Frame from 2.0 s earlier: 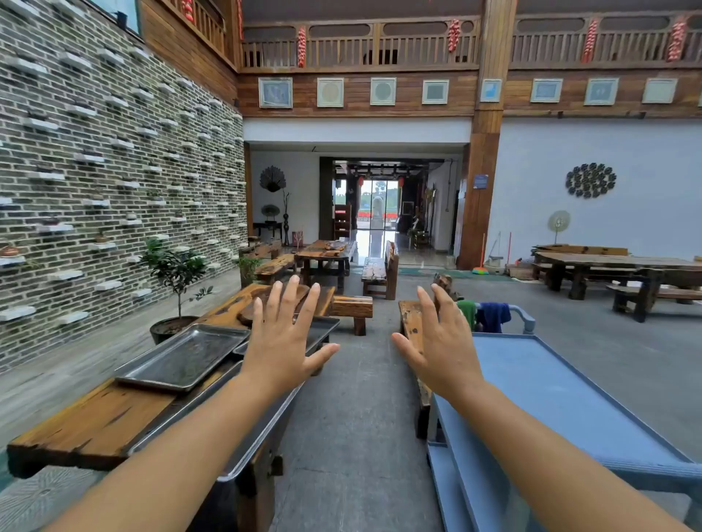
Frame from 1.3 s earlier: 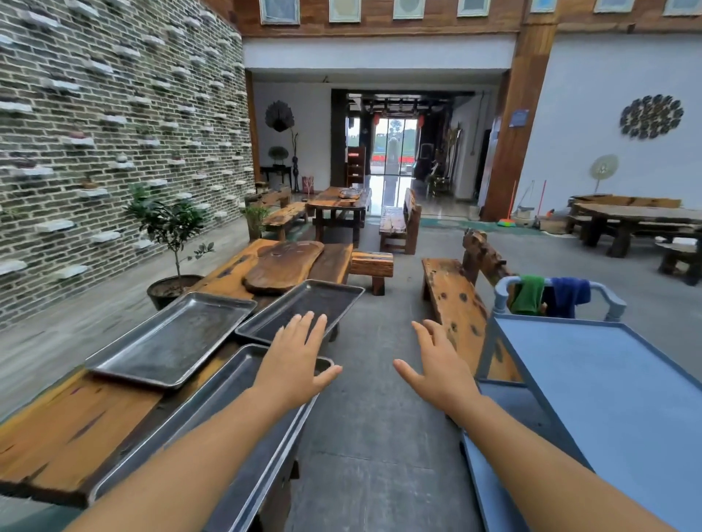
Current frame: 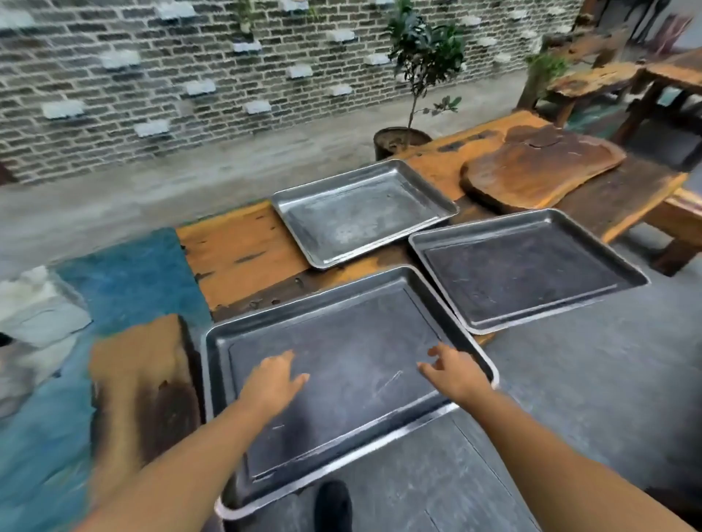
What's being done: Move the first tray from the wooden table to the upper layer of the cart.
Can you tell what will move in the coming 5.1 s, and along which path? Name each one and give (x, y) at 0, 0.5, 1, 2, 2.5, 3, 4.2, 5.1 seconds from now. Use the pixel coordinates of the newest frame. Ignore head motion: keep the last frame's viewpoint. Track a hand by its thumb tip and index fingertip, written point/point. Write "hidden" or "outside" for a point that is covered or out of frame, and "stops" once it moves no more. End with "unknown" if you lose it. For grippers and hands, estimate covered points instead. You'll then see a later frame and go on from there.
large steel tray: (335, 373) (335, 373) (343, 365) (319, 381) (324, 353) (430, 321) outside outside
left hand: (307, 373)/(294, 352) (263, 383)/(240, 368) (244, 409)/(208, 391) (181, 425)/(173, 429) (185, 363)/(181, 366) (306, 275)/(301, 276) (668, 327)/(673, 324) outside
right hand: (416, 363)/(429, 354) (393, 351)/(408, 336) (440, 349)/(457, 334) (435, 341)/(440, 346) (456, 335)/(456, 338) (604, 377)/(604, 387) outside unknown

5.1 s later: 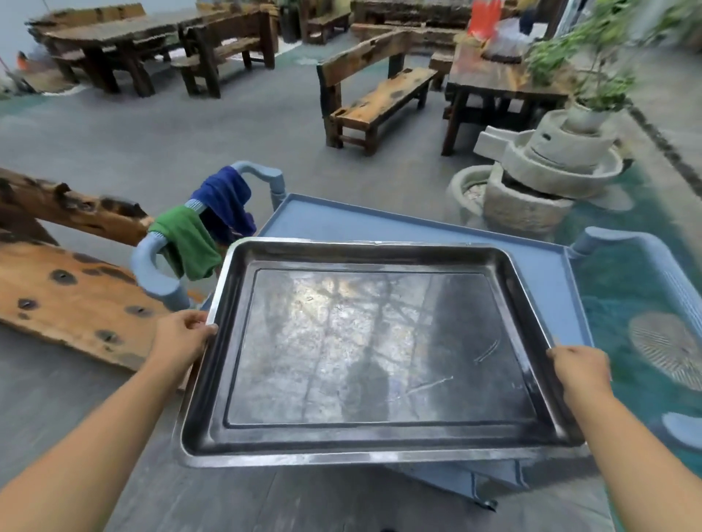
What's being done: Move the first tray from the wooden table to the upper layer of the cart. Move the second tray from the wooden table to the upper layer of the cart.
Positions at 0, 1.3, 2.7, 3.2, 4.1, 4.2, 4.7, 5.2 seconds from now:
large steel tray: (375, 346) (403, 297) (370, 295) stops
left hand: (214, 328)/(213, 322) (286, 278)/(277, 279) (257, 282)/(248, 277) outside unknown
right hand: (546, 355)/(550, 366) (538, 299)/(543, 307) (364, 260)/(365, 259) (189, 409)/(198, 400) outside outside outside outside

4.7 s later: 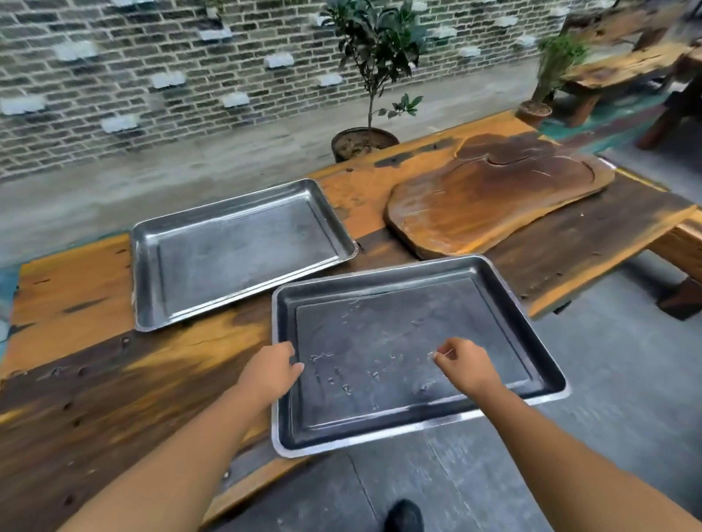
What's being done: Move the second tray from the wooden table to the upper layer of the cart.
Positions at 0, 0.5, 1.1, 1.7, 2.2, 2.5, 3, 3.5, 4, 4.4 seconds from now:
dark wet steel tray: (406, 349) (406, 349) (406, 346) (405, 355) (456, 347) (525, 366) (600, 454) outside outside outside
left hand: (301, 362)/(292, 364) (310, 353)/(295, 340) (280, 360)/(267, 351) (276, 368)/(272, 364) (316, 321)/(312, 316) (383, 294)/(381, 289) (500, 292)/(499, 287) (592, 395)/(593, 388) outside outside
right hand: (434, 354)/(440, 359) (492, 321)/(498, 315) (513, 319)/(522, 312) (532, 340)/(528, 336) (621, 375)/(614, 373) outside outside outside outside outside

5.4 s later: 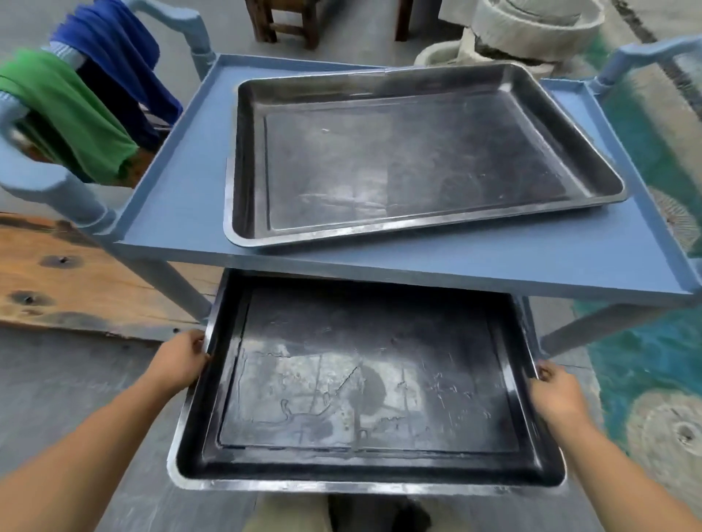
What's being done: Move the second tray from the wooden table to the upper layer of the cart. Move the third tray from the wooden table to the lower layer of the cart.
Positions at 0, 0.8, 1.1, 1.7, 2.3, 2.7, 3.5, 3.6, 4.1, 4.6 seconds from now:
dark wet steel tray: (367, 373) (387, 327) (390, 317) (385, 297) (385, 284) (385, 281) (387, 294) stops
left hand: (203, 358)/(199, 357) (262, 300)/(258, 303) (273, 293)/(271, 301) (277, 272)/(278, 279) (278, 260)/(280, 264) (278, 255)/(280, 257) (311, 287)/(308, 286) (312, 298)/(310, 291) (278, 443)/(265, 422) outside
right hand: (527, 386)/(523, 380) (503, 293)/(501, 294) (498, 277)/(500, 275) (492, 265)/(490, 265) (489, 254)/(489, 252) (490, 252)/(490, 250) (426, 283)/(428, 277) (421, 302)/(422, 288) (388, 398)/(380, 374) outside

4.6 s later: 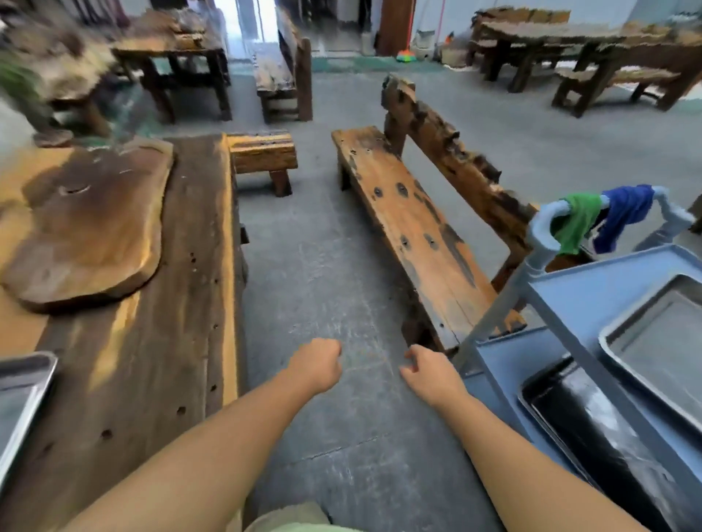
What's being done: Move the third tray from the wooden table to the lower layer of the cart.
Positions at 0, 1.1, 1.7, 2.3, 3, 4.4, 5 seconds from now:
shiny light steel tray: (16, 406) (16, 406) (16, 406) (16, 406) outside (123, 343) (304, 314)
left hand: (330, 363)/(331, 358) outside outside outside outside outside (201, 299)/(185, 287)
right hand: (401, 365)/(405, 354) (118, 403)/(127, 392) outside/(3, 414) outside outside (248, 261)/(252, 257) (420, 293)/(438, 290)

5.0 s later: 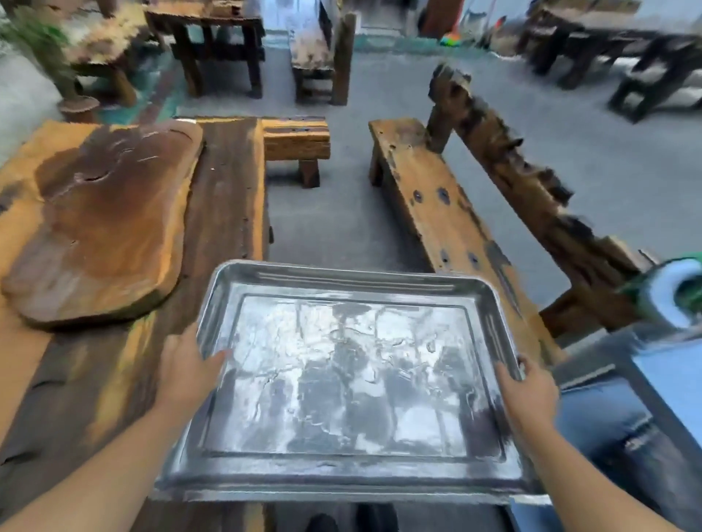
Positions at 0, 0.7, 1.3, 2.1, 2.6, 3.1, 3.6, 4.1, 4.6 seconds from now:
shiny light steel tray: (353, 378) (489, 499) outside outside outside outside outside outside outside
left hand: (227, 351)/(208, 331) (391, 375)/(377, 342) (500, 487)/(493, 442) (497, 469)/(499, 443) (489, 478)/(491, 456) (500, 471)/(506, 454) (507, 474)/(512, 453) (527, 469)/(530, 452) (528, 457)/(535, 436)
right hand: (498, 362)/(517, 357) outside outside outside outside outside outside outside outside

